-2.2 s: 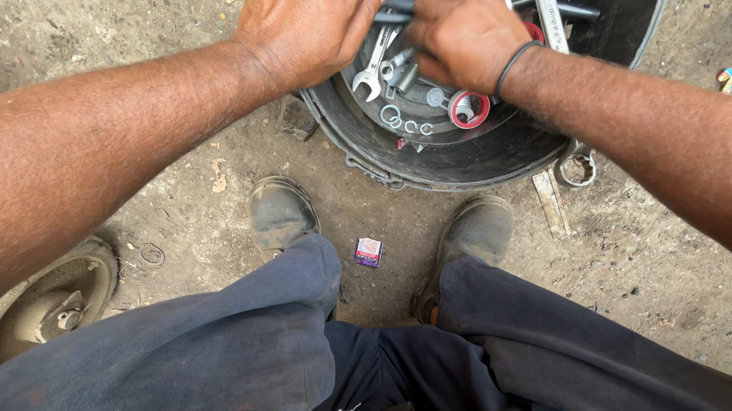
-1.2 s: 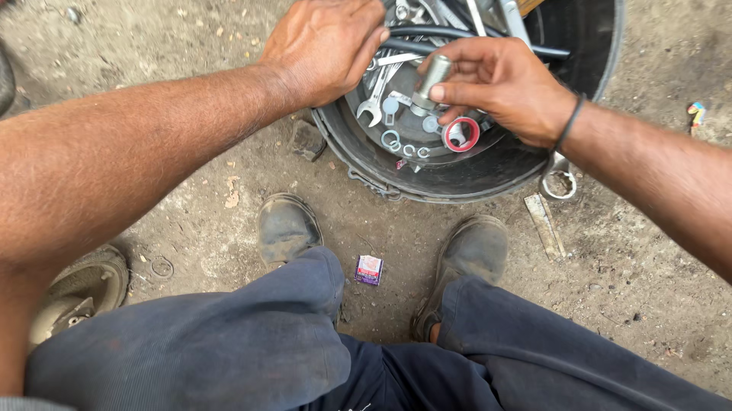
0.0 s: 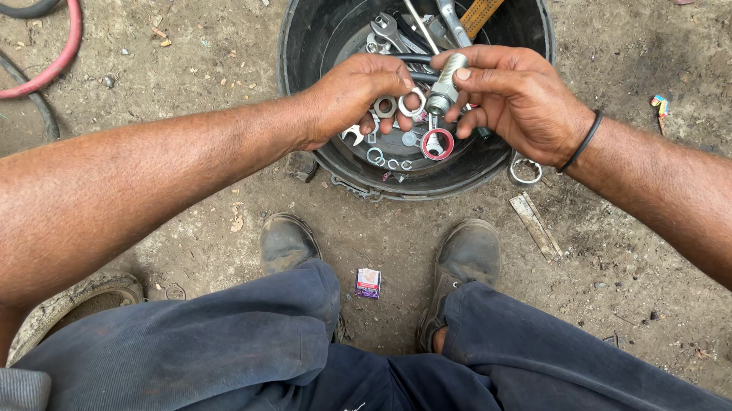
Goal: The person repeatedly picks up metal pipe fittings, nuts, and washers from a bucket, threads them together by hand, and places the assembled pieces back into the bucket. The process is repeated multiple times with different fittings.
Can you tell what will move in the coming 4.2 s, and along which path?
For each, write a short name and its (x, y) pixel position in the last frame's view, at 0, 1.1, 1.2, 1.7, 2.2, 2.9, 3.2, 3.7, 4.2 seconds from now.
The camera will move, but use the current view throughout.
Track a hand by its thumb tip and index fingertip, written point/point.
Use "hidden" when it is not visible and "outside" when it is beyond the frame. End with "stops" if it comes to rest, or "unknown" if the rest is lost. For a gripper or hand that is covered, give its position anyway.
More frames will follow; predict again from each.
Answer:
threaded steel pipe fitting: (446, 85) (443, 103) (448, 103) (428, 104) (372, 72) (362, 51) (365, 54) (389, 56) (415, 54)
steel hex nut: (412, 104) (409, 78) (412, 80) (400, 104) (358, 100) hidden hidden hidden (393, 69)
brass fitting: (385, 107) (381, 91) (382, 93) hidden hidden hidden hidden hidden hidden
large metal washer: (375, 154) (375, 154) (375, 154) (375, 154) (375, 154) (397, 116) (408, 98) (428, 64) hidden
left hand: (406, 86)/(409, 103) (397, 80)/(400, 88) (399, 82)/(401, 90) (390, 95)/(394, 96) (377, 45)/(390, 87) (362, 43)/(367, 68) (363, 46)/(367, 69) (386, 51)/(383, 67) (414, 31)/(424, 66)
right hand: (463, 74)/(436, 66) (452, 100)/(430, 77) (454, 99)/(431, 82) (429, 112)/(416, 85) (380, 70)/(387, 77) (376, 126)/(362, 128) (375, 128)/(363, 128) (423, 50)/(419, 58) (473, 40)/(453, 46)

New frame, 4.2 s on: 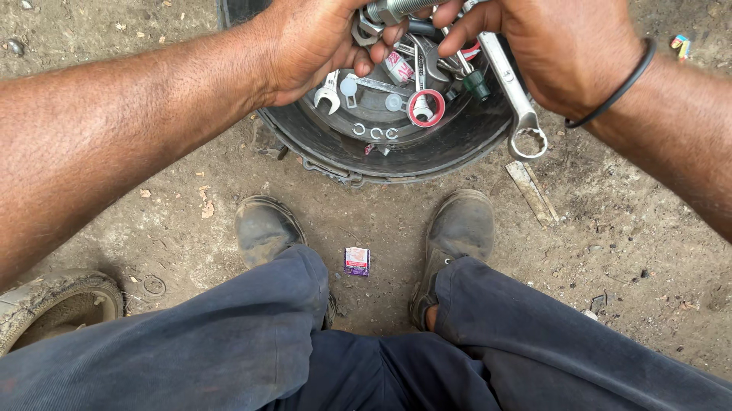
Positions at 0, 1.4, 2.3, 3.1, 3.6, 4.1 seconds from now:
threaded steel pipe fitting: (395, 8) outside outside (366, 31) (384, 20) (387, 32)
steel hex nut: (366, 30) (355, 32) (389, 47) (400, 33) (405, 17) (430, 32)
brass fitting: hidden (359, 16) (345, 53) (322, 61) (329, 58) (344, 74)
left hand: outside/(407, 22) outside outside/(391, 5) outside/(382, 29) (380, 7)/(381, 28) (395, 37)/(404, 23)
right hand: outside (408, 30)/outside (396, 50)/(412, 38) (414, 50)/(402, 2) (413, 38)/outside (429, 24)/(424, 11)

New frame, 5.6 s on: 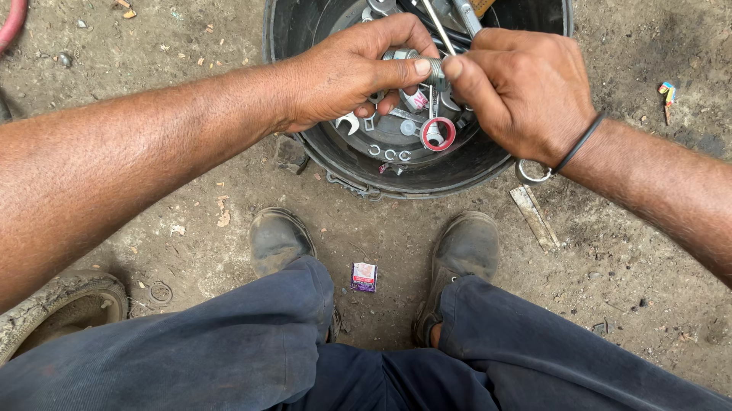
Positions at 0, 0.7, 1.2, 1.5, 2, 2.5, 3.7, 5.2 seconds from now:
threaded steel pipe fitting: (423, 67) (422, 71) (424, 65) (416, 62) (416, 64) (417, 70) (439, 62) (434, 59)
steel hex nut: hidden (440, 72) (438, 67) (438, 62) (434, 64) (431, 69) (458, 62) (444, 59)
brass fitting: (376, 96) (375, 97) (374, 91) (374, 85) (373, 85) (375, 90) (398, 80) (385, 75)
left hand: (428, 71)/(431, 69) (424, 69)/(428, 74) (422, 55)/(422, 72) (415, 40)/(424, 62) (409, 34)/(433, 46) (414, 39)/(432, 52) (442, 24)/(450, 47) (430, 16)/(433, 47)
right hand: (436, 96)/(462, 44) (444, 93)/(466, 54) (442, 88)/(457, 48) (442, 90)/(461, 51) (430, 84)/(453, 34) (448, 67)/(465, 61) (458, 73)/(474, 52) (450, 71)/(467, 50)

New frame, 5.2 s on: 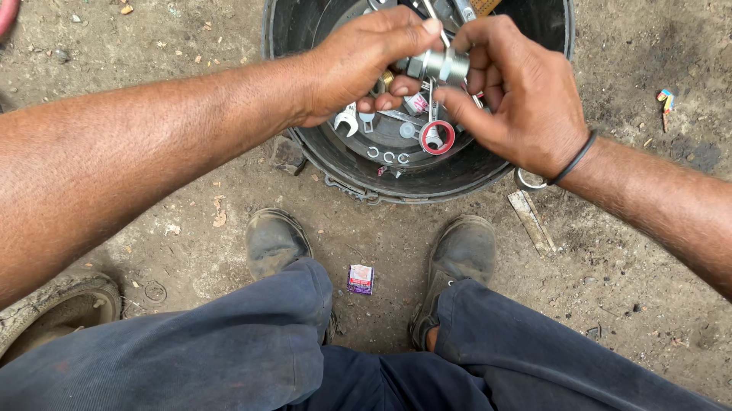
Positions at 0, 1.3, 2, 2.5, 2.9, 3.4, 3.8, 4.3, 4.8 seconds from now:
brass fitting: (385, 81) (385, 89) (377, 95) (371, 99) stops
left hand: (432, 23)/(434, 54) (437, 34)/(438, 62) (440, 42)/(437, 49) (435, 50)/(413, 100) (426, 48)/(411, 93) (429, 34)/(418, 80) (418, 32)/(413, 83) (423, 34)/(418, 84) (426, 50)/(415, 69)
right hand: (451, 80)/(468, 58) (454, 79)/(467, 75) (443, 80)/(444, 63) (452, 82)/(452, 66) (445, 93)/(454, 59) (450, 81)/(454, 54) stops

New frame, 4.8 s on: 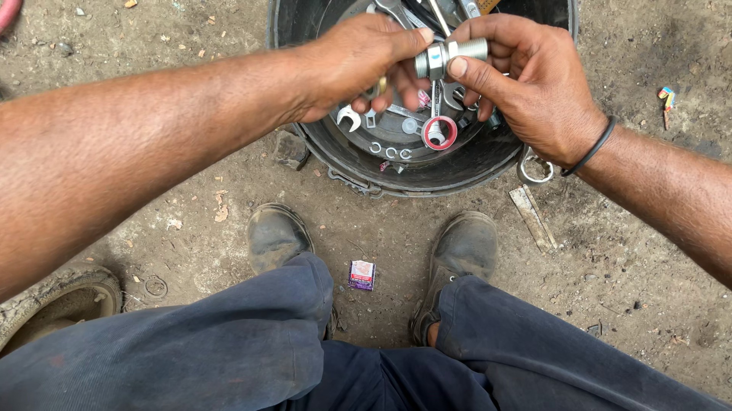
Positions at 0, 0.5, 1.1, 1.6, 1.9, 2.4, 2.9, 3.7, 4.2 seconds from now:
threaded steel pipe fitting: (451, 56) (456, 53) (466, 33) (457, 48) (457, 44) (448, 58) (452, 75) (459, 72) (448, 88)
steel hex nut: (451, 53) (454, 49) (461, 29) (453, 45) (457, 41) (443, 56) (457, 78) (465, 71) (458, 84)
left hand: (432, 37)/(421, 59) (441, 41)/(433, 66) (441, 25)/(433, 29) (432, 18)/(426, 59) (445, 49)/(437, 52) (432, 34)/(431, 72) (425, 44)/(420, 69) (438, 94)/(439, 52) (432, 103)/(436, 64)
right hand: (458, 70)/(456, 42) (457, 67)/(453, 41) (459, 50)/(453, 30) (455, 63)/(455, 35) (457, 60)/(456, 33) (444, 75)/(458, 40) (447, 108)/(447, 79) (462, 94)/(462, 53) (457, 96)/(448, 64)

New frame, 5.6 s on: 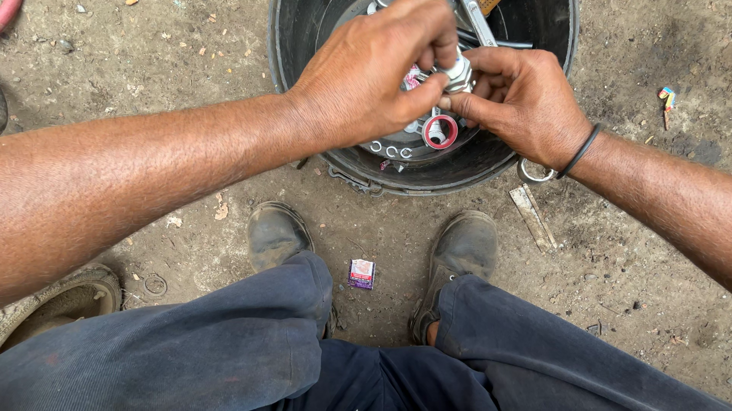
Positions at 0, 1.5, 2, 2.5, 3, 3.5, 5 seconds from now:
threaded steel pipe fitting: (455, 71) (457, 74) (447, 80) (450, 71) (436, 75) (427, 74) (453, 88)
steel hex nut: (459, 80) (456, 73) (448, 80) (448, 70) (433, 75) (422, 73) hidden
left hand: (433, 78)/(434, 56) (425, 82)/(421, 60) (426, 88)/(422, 60) (420, 78)/(419, 56) (407, 78)/(411, 60) (401, 90)/(404, 59) (442, 97)/(443, 76)
right hand: (449, 102)/(452, 76) (453, 100)/(468, 73) (447, 107)/(459, 73) (459, 81)/(464, 70) (448, 99)/(452, 79) (450, 96)/(453, 63) (466, 69)/(445, 106)

